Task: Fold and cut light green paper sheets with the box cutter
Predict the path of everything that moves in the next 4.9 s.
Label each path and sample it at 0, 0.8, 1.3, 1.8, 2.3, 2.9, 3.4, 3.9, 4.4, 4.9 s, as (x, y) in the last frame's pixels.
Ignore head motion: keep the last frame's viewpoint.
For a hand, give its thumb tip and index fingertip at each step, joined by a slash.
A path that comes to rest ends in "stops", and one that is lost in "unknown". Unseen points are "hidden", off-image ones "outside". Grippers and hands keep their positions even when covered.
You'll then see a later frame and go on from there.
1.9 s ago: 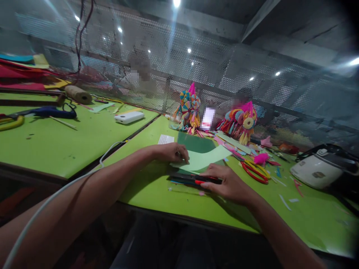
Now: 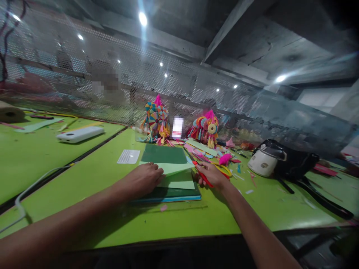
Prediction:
red and black box cutter: (203, 176) (206, 174) (211, 171) (210, 176) (213, 188) (214, 196) (213, 195) (217, 198) (215, 199) (209, 198)
light green paper sheet: (172, 170) (171, 168) (174, 163) (175, 165) (174, 174) (174, 176) stops
left hand: (162, 175)/(158, 180) (161, 172)/(158, 178) (160, 175)/(156, 181) (161, 175)/(156, 181) (165, 181)/(164, 177) (169, 180)/(170, 175) (170, 179)/(176, 175) stops
right hand: (196, 166)/(194, 169) (199, 164)/(198, 165) (210, 175)/(207, 171) (209, 181)/(203, 174) (213, 194)/(205, 186) (215, 200)/(206, 191) (213, 200)/(204, 191) (217, 203)/(209, 194) (215, 204)/(207, 194) (208, 202)/(202, 194)

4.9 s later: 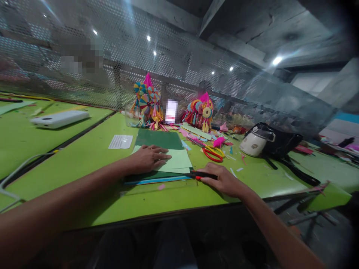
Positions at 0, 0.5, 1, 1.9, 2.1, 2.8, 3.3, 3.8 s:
red and black box cutter: (203, 176) (201, 176) (193, 175) (199, 169) (198, 170) (192, 171) (182, 173) (169, 175)
light green paper sheet: (171, 160) (170, 159) (170, 160) (174, 157) (170, 159) (167, 159) (165, 160) (163, 159)
left hand: (165, 161)/(171, 158) (165, 162)/(171, 158) (165, 162)/(171, 158) (172, 163)/(173, 158) (164, 160)/(170, 158) (158, 159)/(164, 159) stops
right hand: (202, 179)/(196, 173) (198, 179)/(192, 174) (191, 179)/(188, 175) (195, 173)/(190, 168) (195, 173)/(190, 170) (190, 175)/(185, 169) (178, 176)/(174, 170) (165, 178)/(161, 173)

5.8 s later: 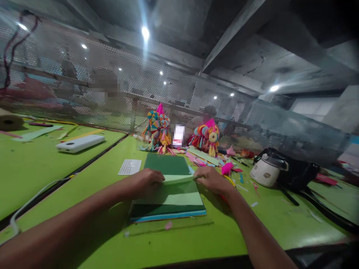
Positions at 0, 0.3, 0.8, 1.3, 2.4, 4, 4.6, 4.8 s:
light green paper sheet: (175, 180) (176, 173) (170, 168) (192, 154) (162, 166) (164, 182) (166, 183) (166, 183)
left hand: (162, 187)/(162, 194) (161, 170)/(163, 172) (157, 150)/(162, 162) (160, 153)/(161, 171) (162, 159)/(162, 160) (169, 165)/(168, 165) (168, 168)/(171, 168) (168, 166)/(170, 172)
right hand: (195, 182)/(190, 185) (198, 172)/(196, 173) (185, 179)/(179, 181) (215, 158)/(213, 163) (175, 195)/(166, 193) (189, 167)/(186, 174) (186, 173)/(189, 186) (185, 174)/(188, 188)

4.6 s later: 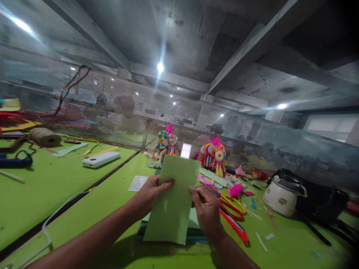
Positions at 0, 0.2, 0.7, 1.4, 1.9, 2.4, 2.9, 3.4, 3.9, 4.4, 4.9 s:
light green paper sheet: (173, 200) (173, 200) (165, 193) (163, 192) (165, 201) (173, 198) (173, 197) (173, 200) (174, 202) (173, 209) (172, 214)
left hand: (175, 184)/(178, 185) (175, 182)/(177, 189) (165, 174)/(167, 175) (162, 176)/(165, 177) (171, 181)/(172, 181) (174, 194)/(180, 190) (167, 188)/(176, 180) (174, 183)/(176, 180) (173, 185)/(177, 182) (173, 188)/(173, 188) (168, 198)/(170, 197)
right hand: (192, 190)/(194, 204) (191, 192)/(194, 207) (189, 213)/(171, 200) (169, 233)/(162, 224) (178, 198)/(172, 200) (182, 182)/(181, 184) (182, 185)/(181, 186) (179, 185)/(177, 182) (180, 186)/(177, 184) (179, 192)/(179, 194) unknown

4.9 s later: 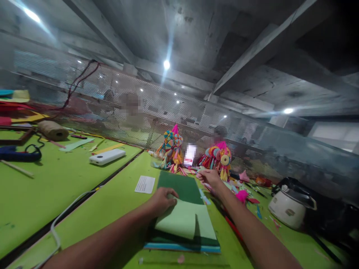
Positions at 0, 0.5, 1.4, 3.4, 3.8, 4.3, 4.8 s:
light green paper sheet: (178, 219) (185, 210) (184, 213) (176, 217) (176, 211) stops
smartphone: (190, 155) (190, 155) (191, 159) (188, 163) stops
left hand: (175, 201)/(177, 200) (171, 209)/(178, 207) (173, 207)/(178, 207) (174, 201)/(177, 201) (177, 193)/(176, 192) (180, 196)/(179, 193) (181, 196)/(179, 199)

